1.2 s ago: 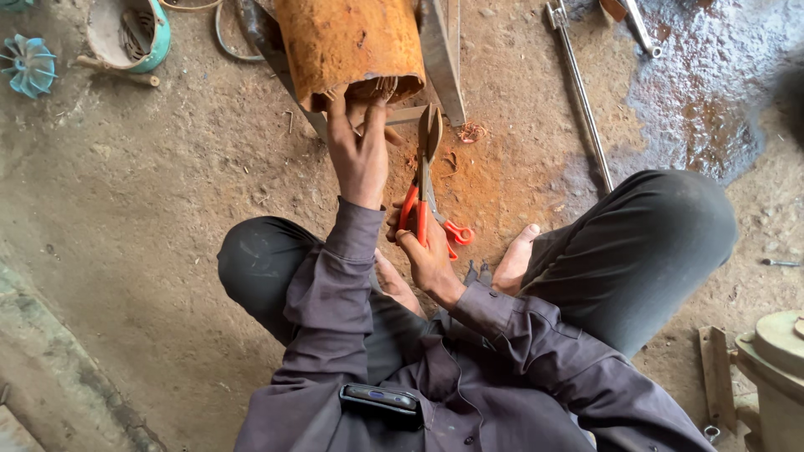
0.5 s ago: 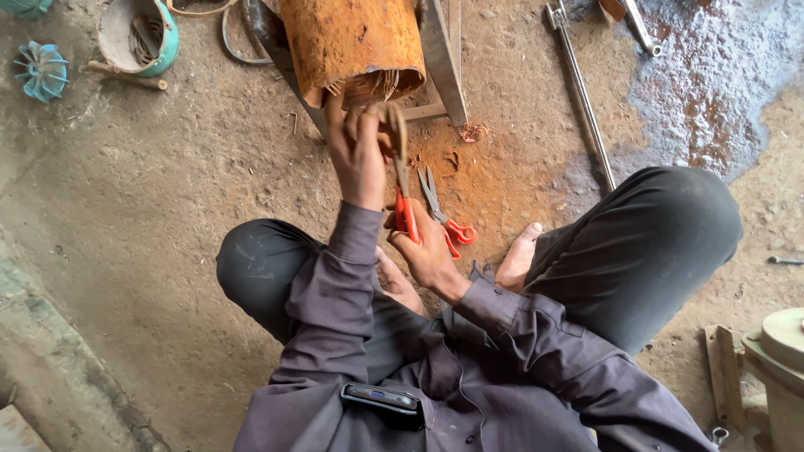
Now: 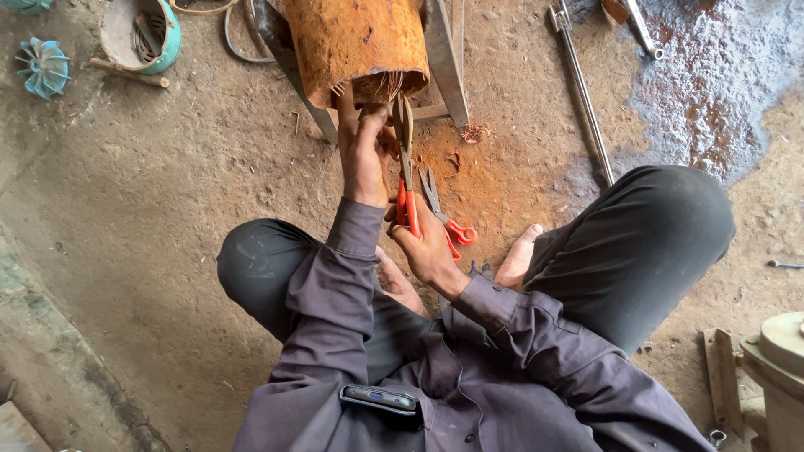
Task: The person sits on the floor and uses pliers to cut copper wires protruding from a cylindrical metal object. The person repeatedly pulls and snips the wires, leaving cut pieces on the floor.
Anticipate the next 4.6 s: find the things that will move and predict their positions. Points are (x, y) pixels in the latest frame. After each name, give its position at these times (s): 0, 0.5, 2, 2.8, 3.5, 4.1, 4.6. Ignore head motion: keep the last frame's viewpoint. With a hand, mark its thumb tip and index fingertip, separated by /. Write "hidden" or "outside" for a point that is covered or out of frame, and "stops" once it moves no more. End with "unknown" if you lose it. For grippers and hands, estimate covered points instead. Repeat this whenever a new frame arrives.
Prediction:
red-handled cutting pliers: (406, 169) (397, 169) (389, 128) (403, 142) (421, 154) (431, 152) (428, 153)
left hand: (379, 111)/(349, 73) (373, 127)/(357, 77) (383, 118)/(357, 64) (346, 126)/(348, 81) (396, 115)/(362, 88) (407, 126)/(388, 90) (394, 122)/(359, 84)
right hand: (396, 229)/(396, 209) (391, 231)/(393, 209) (391, 166)/(388, 170) (397, 200)/(394, 173) (409, 207)/(411, 188) (420, 205)/(421, 192) (416, 208)/(414, 186)

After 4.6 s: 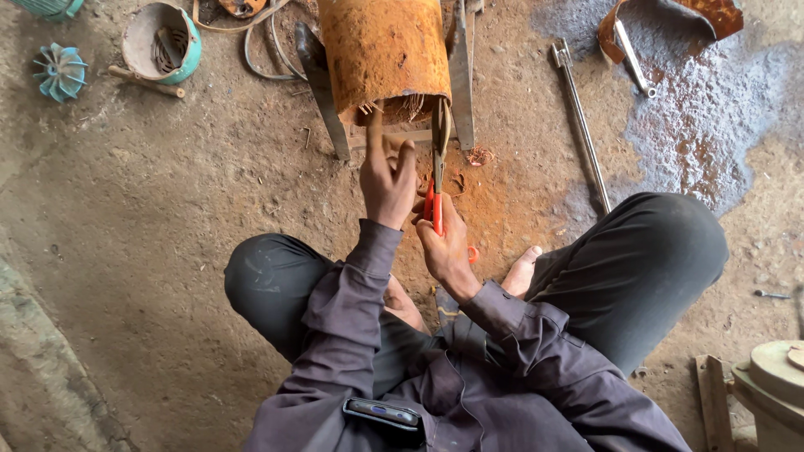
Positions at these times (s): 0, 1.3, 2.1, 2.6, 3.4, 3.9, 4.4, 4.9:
red-handled cutting pliers: (437, 172) (443, 170) (409, 173) (397, 166) (398, 155) (407, 154) (414, 144) (413, 157)
left hand: (406, 142)/(376, 105) (406, 143)/(403, 119) (349, 150)/(371, 124) (359, 151)/(370, 130) (382, 143)/(373, 111) (403, 131)/(371, 98) (403, 122)/(390, 114) (372, 125)/(372, 130)
right hand: (424, 224)/(422, 203) (427, 223)/(427, 199) (404, 232)/(398, 200) (401, 214)/(375, 203) (396, 197)/(390, 175) (395, 192)/(385, 186) (399, 184)/(395, 184) (405, 207)/(399, 187)

